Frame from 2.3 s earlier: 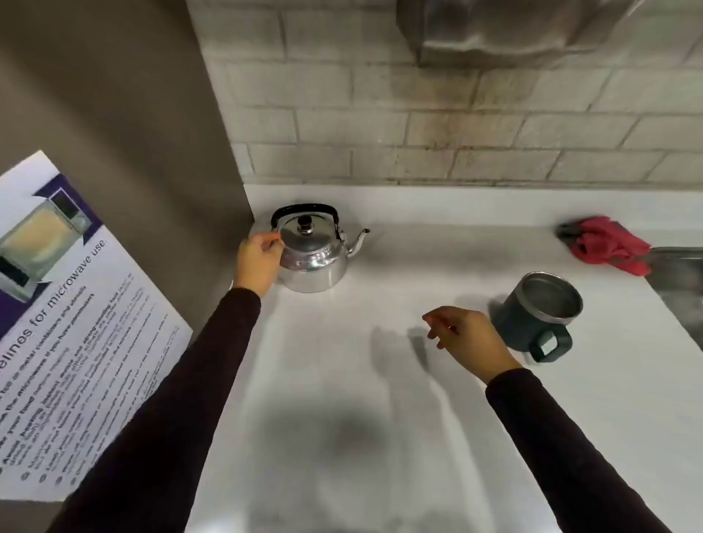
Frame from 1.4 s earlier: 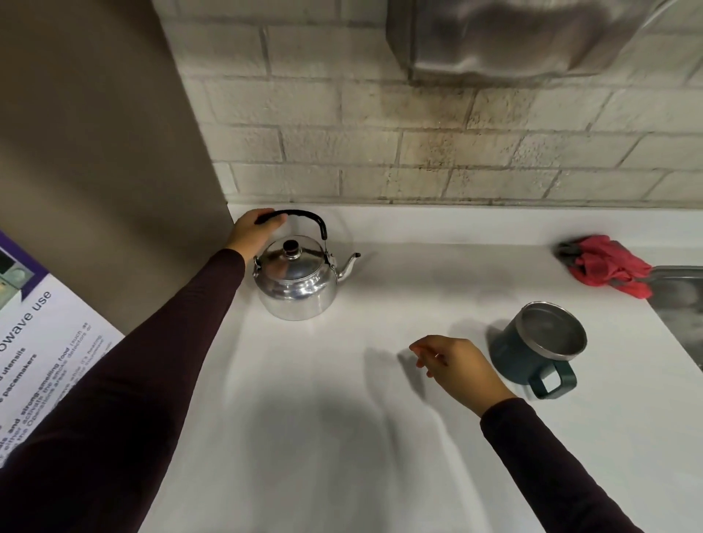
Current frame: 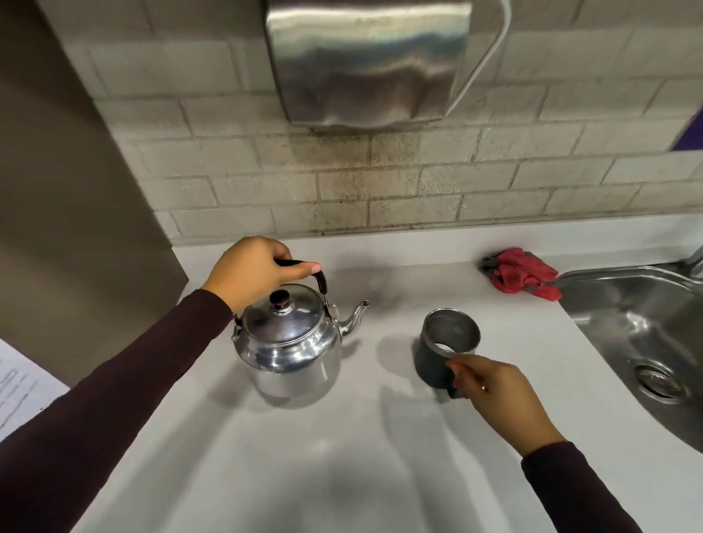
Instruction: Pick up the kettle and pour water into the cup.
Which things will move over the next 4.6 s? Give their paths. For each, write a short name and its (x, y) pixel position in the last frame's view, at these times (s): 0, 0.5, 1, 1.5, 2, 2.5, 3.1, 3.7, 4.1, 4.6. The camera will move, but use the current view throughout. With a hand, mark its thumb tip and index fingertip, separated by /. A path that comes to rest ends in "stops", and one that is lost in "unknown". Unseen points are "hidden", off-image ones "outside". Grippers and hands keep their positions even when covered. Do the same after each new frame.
silver kettle with black handle: (289, 346) (354, 366) (352, 354) (351, 332) (346, 325) (336, 322) (328, 317) (323, 315) stops
left hand: (319, 266)/(270, 277) (383, 280)/(331, 297) (405, 279)/(355, 287) (418, 270)/(369, 268) (414, 269)/(372, 262) (409, 267)/(367, 257) (407, 265)/(365, 253) stops
right hand: (456, 369)/(446, 369) (456, 368)/(447, 391) (447, 370)/(454, 394) stops

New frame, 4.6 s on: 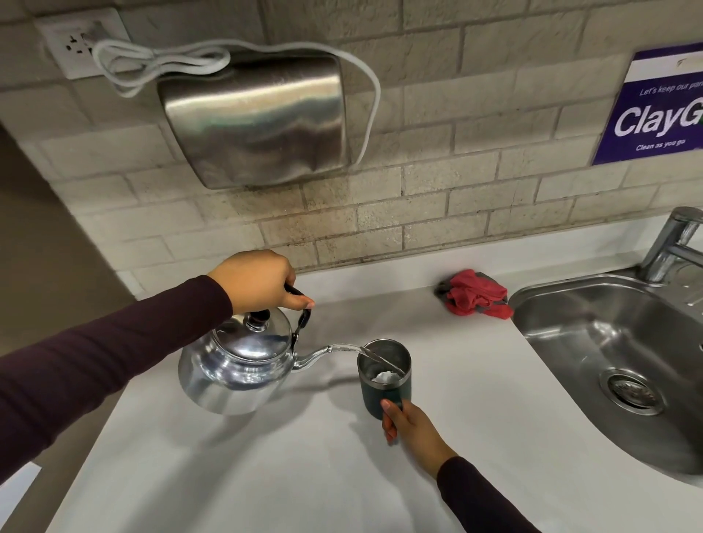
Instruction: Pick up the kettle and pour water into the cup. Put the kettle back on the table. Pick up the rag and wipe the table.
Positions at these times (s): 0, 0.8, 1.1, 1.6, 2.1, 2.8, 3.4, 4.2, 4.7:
silver kettle with black handle: (239, 360) (226, 399) (195, 392) (170, 372) (170, 355) (180, 353) stops
left hand: (313, 303)/(270, 294) (239, 326)/(200, 342) (209, 325)/(168, 342) (184, 309)/(150, 326) (186, 302)/(157, 316) (152, 317)/(155, 299) (175, 309)/(182, 305) (279, 417)/(293, 415) (431, 460)/(454, 466)
right hand: (382, 401)/(389, 426) (411, 402)/(411, 424) (368, 391)/(364, 415) (284, 375)/(291, 394) (271, 376)/(273, 392) (281, 378)/(282, 395) (274, 379)/(277, 395) (348, 411)/(351, 431) (490, 424)/(494, 448)

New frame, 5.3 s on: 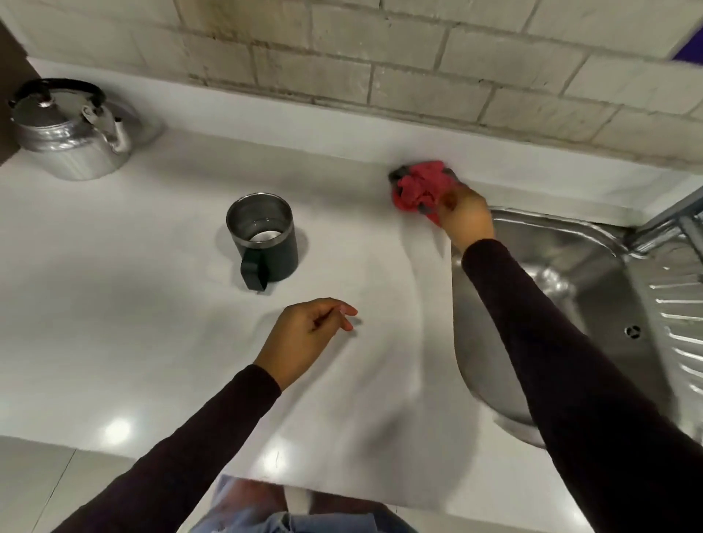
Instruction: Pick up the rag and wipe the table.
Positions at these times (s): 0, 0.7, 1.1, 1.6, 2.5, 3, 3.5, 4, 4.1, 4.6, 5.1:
dark green metal mug: (265, 237) (265, 237) (265, 237) (265, 237) (238, 230) (175, 214) (162, 205) (122, 191) (118, 190) (111, 197) (83, 186)
red rag: (425, 188) (431, 180) (398, 260) (368, 322) (379, 261) (304, 261) (343, 241) (267, 258) (267, 270) (303, 212) (217, 266)
left hand: (337, 311)/(358, 315) (312, 304)/(332, 308) (220, 292)/(240, 295) (242, 266)/(250, 274) (231, 255)/(219, 279) (167, 239)/(152, 265) (158, 231)/(140, 258) (120, 222)/(103, 249) (118, 221)/(102, 248) (114, 231)/(95, 259) (87, 223)/(70, 253)
right hand: (439, 201)/(441, 194) (465, 156)/(462, 160) (417, 205)/(414, 211) (330, 302)/(355, 279) (341, 259)/(342, 234) (255, 274)/(257, 246) (301, 241)/(302, 214) (224, 274)/(211, 246) (225, 292)/(211, 264) (259, 208)/(261, 195) (172, 290)/(154, 273)

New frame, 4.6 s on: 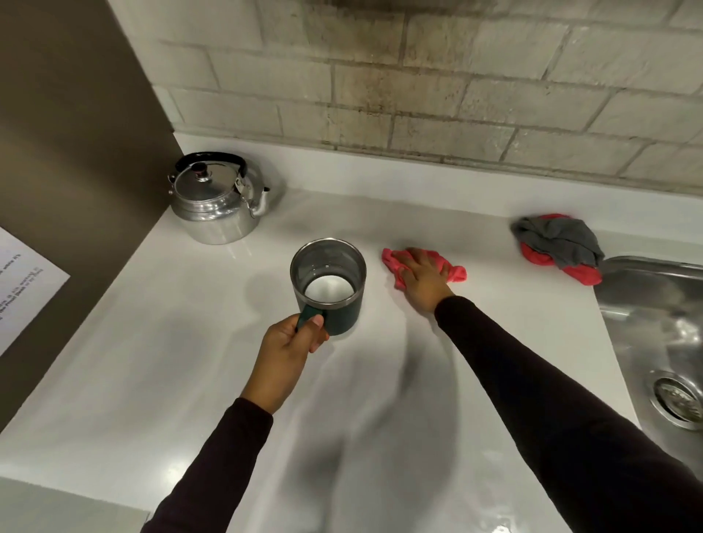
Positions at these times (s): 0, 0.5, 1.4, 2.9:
dark green metal mug: (328, 286) (312, 278) (405, 297) (427, 310)
red rag: (422, 266) (352, 327) (490, 351) (607, 277)
left hand: (318, 314)/(311, 347) (300, 309)/(291, 342) (390, 319)/(387, 345) (494, 353)/(520, 374)
right hand: (399, 269)/(393, 254) (334, 361)/(313, 342) (480, 355)/(473, 319) (599, 277)/(588, 255)

